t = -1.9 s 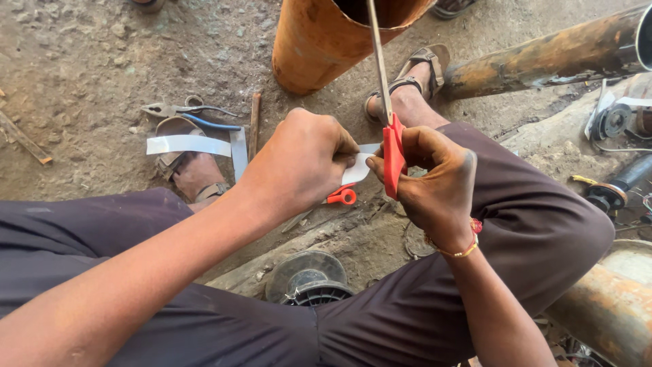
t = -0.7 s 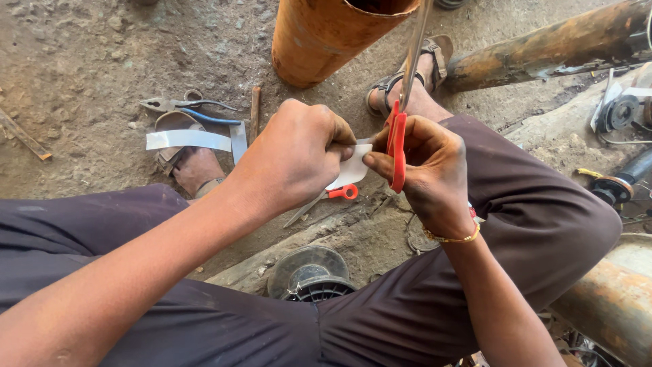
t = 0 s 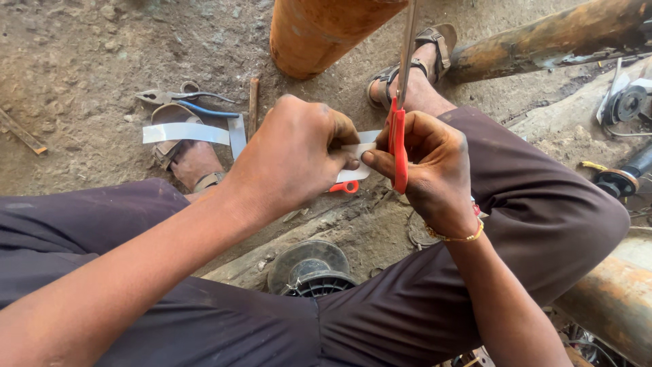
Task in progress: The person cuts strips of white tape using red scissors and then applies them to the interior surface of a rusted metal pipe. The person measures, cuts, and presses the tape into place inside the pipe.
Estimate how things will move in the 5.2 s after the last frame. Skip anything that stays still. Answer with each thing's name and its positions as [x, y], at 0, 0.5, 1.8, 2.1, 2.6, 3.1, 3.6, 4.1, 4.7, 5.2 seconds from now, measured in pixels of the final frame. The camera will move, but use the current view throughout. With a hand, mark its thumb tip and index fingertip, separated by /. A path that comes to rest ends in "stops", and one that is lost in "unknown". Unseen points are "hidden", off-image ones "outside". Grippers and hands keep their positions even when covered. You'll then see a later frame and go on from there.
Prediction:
large red-handled scissors: [399, 110] [392, 115] [368, 123] [365, 121] [370, 112] [343, 163] [346, 199] [457, 170] [347, 195] [355, 188]
long white tape strip: [359, 158] [359, 155] [341, 139] [320, 127] [304, 120] [358, 126] [412, 149] [367, 132] [333, 89] [351, 97]
white tape template strip: [352, 163] [355, 160] [339, 136] [318, 124] [298, 117] [349, 183] [309, 162] [326, 175] [290, 133] [303, 149]
left hand: [346, 155]/[352, 145] [343, 142]/[354, 134] [317, 101]/[313, 104] [266, 75]/[271, 78] [226, 81]/[231, 79] [331, 185]/[347, 149] [350, 217]/[349, 212] [324, 172]/[324, 180] [293, 115]/[291, 137] [312, 130]/[315, 150]
right hand: [365, 159]/[381, 145] [363, 165]/[378, 148] [351, 176]/[364, 157] [354, 172]/[363, 155] [362, 162]/[372, 147] [372, 178]/[380, 168] [388, 208]/[386, 191] [419, 199]/[444, 184] [369, 220]/[353, 225] [373, 221]/[359, 223]

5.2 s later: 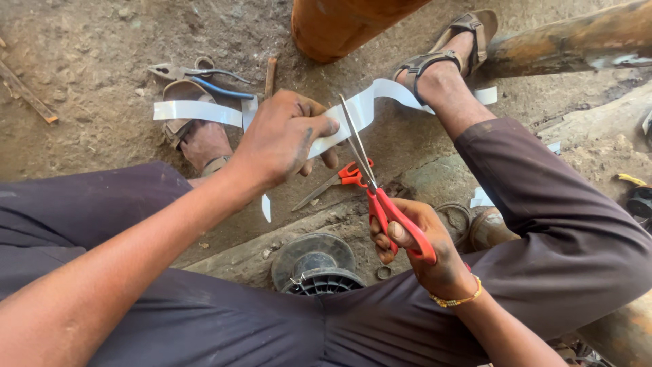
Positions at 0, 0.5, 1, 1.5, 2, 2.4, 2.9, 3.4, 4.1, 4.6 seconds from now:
large red-handled scissors: [374, 190] [375, 188] [375, 188] [375, 191] [374, 191] [374, 192] [375, 192] [412, 152] [393, 161] [397, 144]
long white tape strip: [379, 88] [387, 89] [387, 91] [386, 93] [383, 91] [378, 90] [379, 94] [377, 127] [377, 127] [403, 131]
short white tape strip: hidden hidden hidden hidden hidden hidden hidden [308, 161] [321, 176] [325, 185]
left hand: [332, 122]/[334, 144] [341, 130]/[344, 149] [342, 132]/[346, 150] [343, 131]/[346, 151] [343, 133]/[344, 154] [342, 131]/[348, 149] [339, 132]/[342, 151] [325, 143]/[326, 141] [346, 166]/[352, 166] [318, 165]/[316, 159]
right hand: [392, 230]/[375, 228] [392, 232]/[375, 226] [393, 236]/[376, 227] [388, 238]/[377, 232] [386, 239]/[375, 232] [385, 241]/[378, 232] [385, 241]/[376, 234] [400, 197]/[404, 195] [411, 185]/[419, 185] [412, 172]/[418, 165]

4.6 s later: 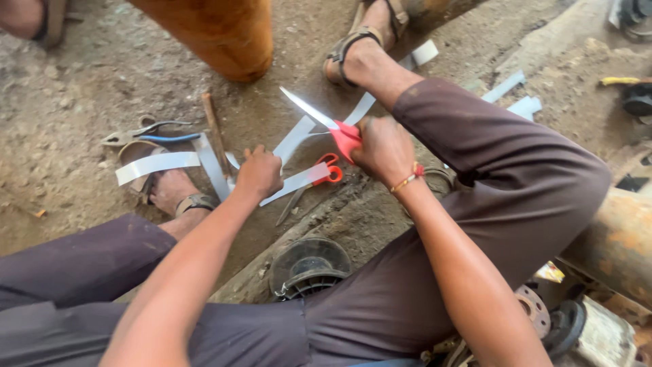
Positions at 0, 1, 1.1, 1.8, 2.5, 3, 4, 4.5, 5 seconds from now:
large red-handled scissors: [336, 128] [263, 140] [248, 158] [313, 131] [311, 123] [306, 122] [299, 127] [292, 144] [269, 154]
long white tape strip: [357, 112] [240, 207] [229, 222] [310, 138] [316, 129] [314, 133] [311, 137] [302, 154] [276, 173]
white tape template strip: hidden [60, 184] [47, 184] [266, 189] [268, 190] [272, 192] [264, 186] [240, 160] [167, 137]
left hand: [276, 173]/[274, 168] [67, 185]/[67, 170] [64, 175]/[60, 160] [245, 207]/[244, 194] [225, 192]/[237, 165] [235, 196]/[243, 171] [227, 188]/[236, 167] [187, 159]/[200, 135] [46, 97]/[63, 96]
right hand: [359, 150]/[364, 141] [261, 217]/[265, 186] [244, 238]/[248, 202] [293, 206]/[308, 178] [289, 201]/[304, 175] [289, 200]/[306, 178] [287, 198]/[300, 175] [283, 204]/[295, 174] [275, 208]/[279, 186]

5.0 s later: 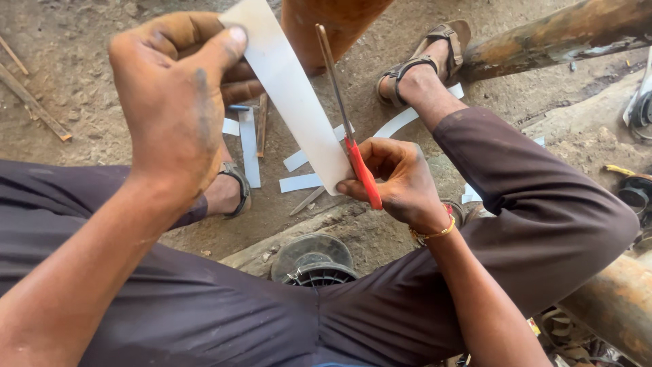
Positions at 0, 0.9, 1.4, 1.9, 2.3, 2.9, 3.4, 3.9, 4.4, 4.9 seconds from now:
large red-handled scissors: [350, 141] [395, 117] [440, 108] [443, 111] [440, 118] [431, 100] [410, 119] [364, 185] [415, 124] [355, 182]
long white tape strip: [331, 163] [336, 144] [357, 137] [356, 136] [353, 137] [357, 134] [369, 167] [418, 141] [386, 170] [333, 75]
white tape template strip: [290, 97] [290, 97] [302, 94] [308, 95] [300, 96] [301, 87] [327, 138] [306, 134] [353, 189] [295, 118]
left hand: [236, 30]/[248, 34] [191, 21]/[193, 17] [185, 23]/[201, 21] [193, 23]/[215, 29] [191, 21]/[203, 42] [193, 22]/[197, 11] [259, 89]/[244, 14] [362, 208]/[366, 198] [335, 185]/[339, 179] [294, 100]/[287, 105]
right hand: [340, 190]/[349, 172] [361, 165]/[373, 144] [384, 155]/[402, 133] [391, 159]/[401, 140] [388, 159]/[398, 137] [388, 160]/[396, 137] [389, 175]/[392, 157] [382, 206]/[386, 190] [395, 152]/[411, 131] [371, 219]/[363, 211]

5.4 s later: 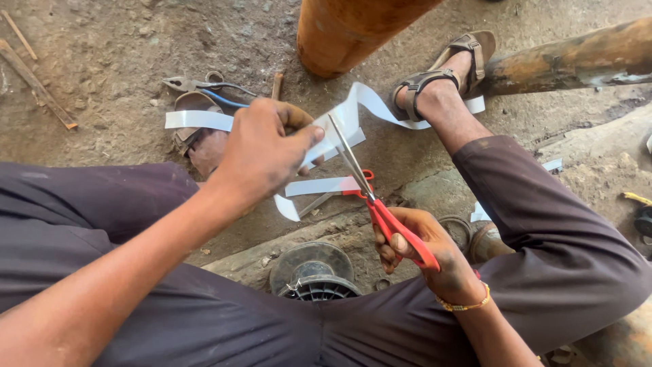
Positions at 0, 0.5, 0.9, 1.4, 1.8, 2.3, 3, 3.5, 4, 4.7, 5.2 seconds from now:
large red-handled scissors: [372, 201] [367, 198] [364, 198] [365, 199] [365, 200] [366, 199] [368, 201] [368, 201] [366, 200] [388, 178] [353, 190]
long white tape strip: [362, 94] [369, 94] [367, 97] [366, 98] [367, 98] [366, 98] [370, 102] [367, 100] [361, 102] [384, 145] [384, 145]
white tape template strip: [318, 148] [319, 158] [317, 161] [317, 164] [318, 164] [319, 163] [317, 163] [317, 163] [315, 164] [307, 170] [320, 173]
short white tape piece: hidden hidden hidden hidden hidden hidden hidden hidden hidden [288, 198] [315, 181]
left hand: [318, 128]/[317, 136] [327, 139]/[325, 148] [324, 140]/[324, 149] [325, 142]/[324, 155] [325, 141]/[325, 152] [327, 142]/[325, 153] [327, 143]/[325, 150] [325, 143]/[325, 150] [325, 144]/[325, 153] [323, 144]/[326, 147] [333, 164]/[329, 154]
right hand: [395, 242]/[378, 237] [388, 243]/[375, 239] [383, 245]/[375, 240] [381, 248]/[377, 244] [382, 246]/[377, 242] [383, 248]/[379, 242] [381, 249]/[383, 246] [381, 249]/[384, 246] [380, 249]/[381, 245] [388, 228]/[395, 225] [371, 210]/[377, 205]

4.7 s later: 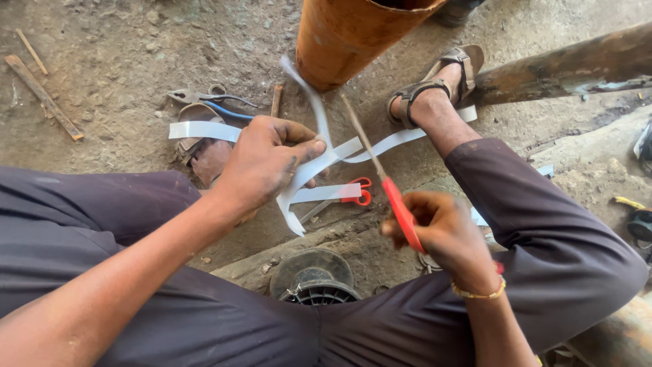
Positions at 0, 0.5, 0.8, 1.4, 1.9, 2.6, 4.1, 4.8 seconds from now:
large red-handled scissors: [385, 179] [352, 195] [359, 190] stops
white tape template strip: [308, 171] [321, 175] [334, 175] [349, 148] [378, 121] [319, 224] [316, 92] [291, 6]
short white tape piece: [290, 199] [316, 183] [340, 179] [383, 167] [449, 151] [399, 126] [367, 116] [463, 118]
wide rusty orange pipe: [349, 36] [349, 36] [349, 36] [349, 36] [349, 36] [349, 36] [349, 36] outside
left hand: [323, 146]/[326, 150] [332, 165]/[328, 157] [346, 173]/[329, 170] [388, 156]/[355, 159] [435, 146]/[418, 149] [386, 116]/[371, 132] [355, 105]/[355, 95] outside
right hand: [387, 228]/[393, 225] [369, 214]/[375, 209] [348, 205]/[345, 183] [420, 147]/[420, 143] [446, 201]/[463, 183] [401, 160]/[428, 115] [365, 133]/[390, 85] [458, 134]/[475, 114]

